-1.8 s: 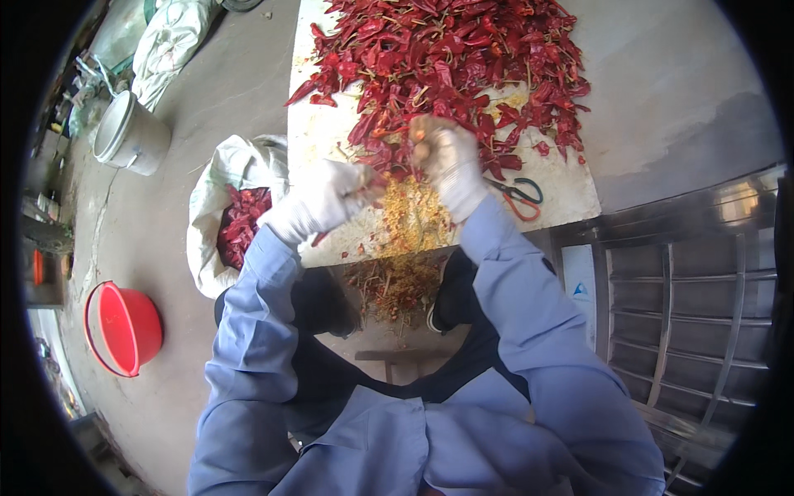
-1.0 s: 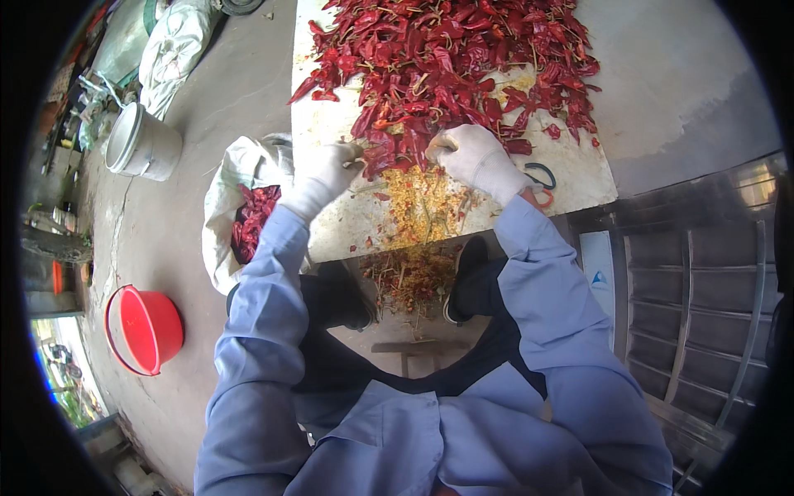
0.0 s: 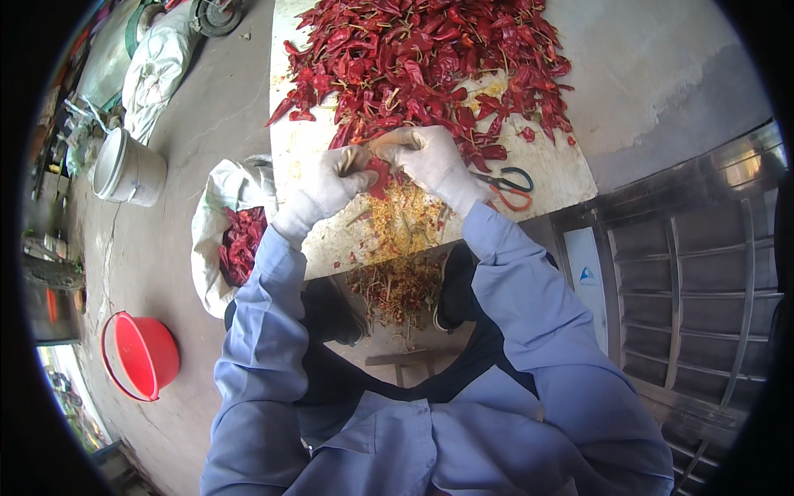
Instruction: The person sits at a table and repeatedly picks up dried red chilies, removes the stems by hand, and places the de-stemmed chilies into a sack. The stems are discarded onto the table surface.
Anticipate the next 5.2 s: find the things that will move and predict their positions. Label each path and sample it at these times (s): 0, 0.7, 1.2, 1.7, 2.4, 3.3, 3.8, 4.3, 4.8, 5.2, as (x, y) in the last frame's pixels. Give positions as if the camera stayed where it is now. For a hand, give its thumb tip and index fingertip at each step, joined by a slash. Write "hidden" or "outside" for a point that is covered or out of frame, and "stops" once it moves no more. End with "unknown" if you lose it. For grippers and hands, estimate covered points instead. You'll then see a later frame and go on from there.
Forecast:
dried red chili: hidden hidden hidden (337, 156) (356, 183) (359, 186) (362, 184) (372, 203) hidden hidden
left hand: (375, 176)/(375, 167) (377, 174)/(369, 185) (378, 181)/(373, 180) (344, 149)/(326, 159) (368, 153)/(364, 168) (372, 151)/(374, 155) (382, 172)/(382, 173) (385, 196)/(375, 194) (246, 196)/(239, 198) (344, 157)/(334, 149)
right hand: (382, 151)/(377, 147) (382, 147)/(375, 151) (398, 151)/(395, 152) (388, 175)/(413, 166) (367, 185)/(378, 181) (381, 136)/(377, 136) (386, 128)/(378, 141) (395, 122)/(385, 140) (380, 223)/(379, 222) (383, 238)/(386, 229)

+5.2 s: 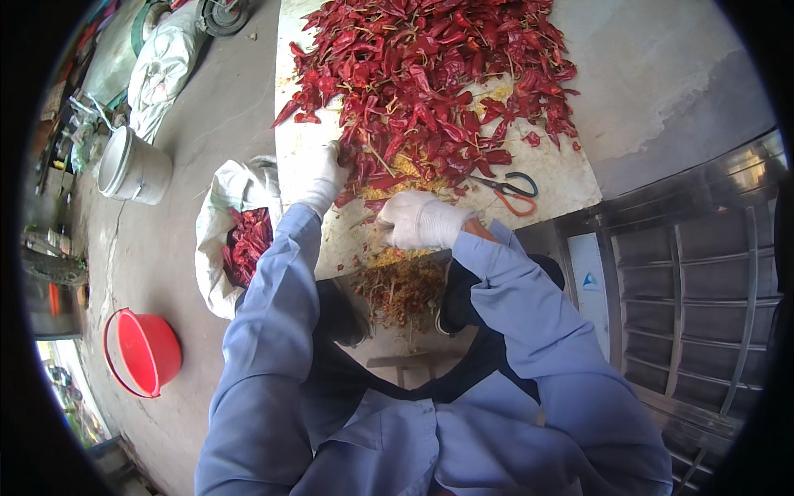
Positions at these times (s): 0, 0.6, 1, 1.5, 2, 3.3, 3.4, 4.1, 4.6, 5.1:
dried red chili: (345, 161) (357, 159) (348, 150) (374, 148) (398, 144) (389, 168) (386, 170) hidden hidden hidden
orange-red dried chili: hidden hidden hidden hidden hidden hidden hidden (324, 157) (344, 168) (367, 174)
left hand: (348, 159)/(339, 152) (363, 173)/(355, 161) (358, 159)/(355, 150) (380, 152)/(372, 137) (396, 161)/(386, 153) (396, 185)/(396, 175) (393, 187)/(394, 173) (342, 162)/(335, 151) (353, 181)/(345, 166) (375, 191)/(374, 160)
right hand: (386, 242)/(390, 233) (396, 228)/(403, 223) (399, 177)/(400, 175) (394, 146)/(396, 134) (419, 132)/(413, 126) (416, 149)/(402, 148) (415, 150)/(401, 149) (407, 222)/(413, 213) (403, 201)/(406, 192) (390, 177)/(387, 171)

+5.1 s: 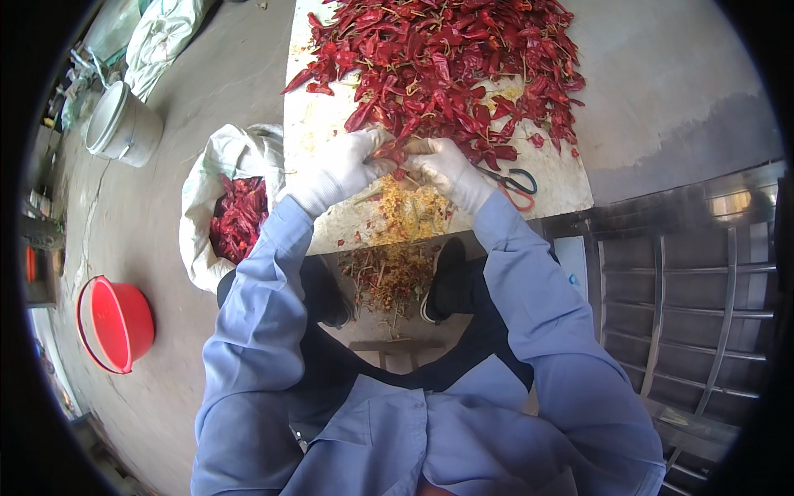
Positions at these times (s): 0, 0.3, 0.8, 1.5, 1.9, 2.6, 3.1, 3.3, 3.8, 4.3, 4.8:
orange-red dried chili: (386, 150) (386, 146) (379, 132) (384, 147) (345, 133) (260, 211) stops
dried red chili: hidden hidden hidden hidden hidden hidden (372, 143) (364, 143) (391, 149) (418, 127) (419, 148)
left hand: (391, 168)/(393, 137) (397, 162)/(390, 134) (400, 144)/(397, 137) (405, 163)/(405, 146) (353, 153)/(354, 138) (357, 141)/(368, 122) (371, 146)/(375, 137) (368, 146)/(370, 135) (375, 160)/(386, 143) (393, 138)/(413, 111) (400, 145)/(417, 131)
right hand: (403, 156)/(400, 151) (410, 138)/(406, 139) (412, 131)/(406, 130) (425, 134)/(417, 136) (416, 147)/(405, 141) (421, 163)/(418, 157) (414, 153)/(419, 134) (411, 159)/(414, 141) (406, 157)/(409, 138) (427, 125)/(421, 122) (403, 159)/(393, 151)

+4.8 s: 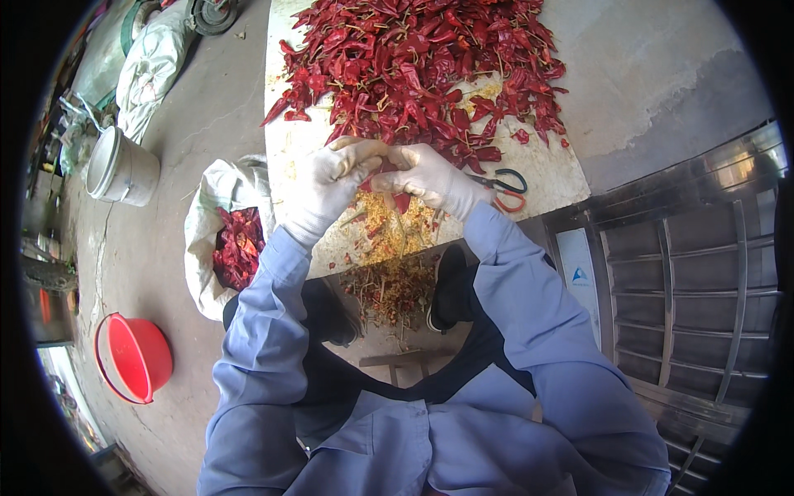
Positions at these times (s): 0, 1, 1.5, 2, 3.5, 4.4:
dried red chili: (388, 166) (429, 124) (427, 129) (412, 135) (400, 155) hidden
dried red chili: hidden (357, 178) (357, 165) (383, 156) hidden hidden
left hand: (369, 166)/(383, 149) (342, 191)/(351, 172) (346, 182)/(344, 174) (377, 173)/(378, 171) (338, 140)/(335, 150) (390, 145)/(389, 143)
right hand: (374, 180)/(365, 172) (414, 126)/(408, 123) (409, 133)/(407, 131) (388, 139)/(383, 126) (378, 161)/(378, 157) (448, 114)/(439, 110)

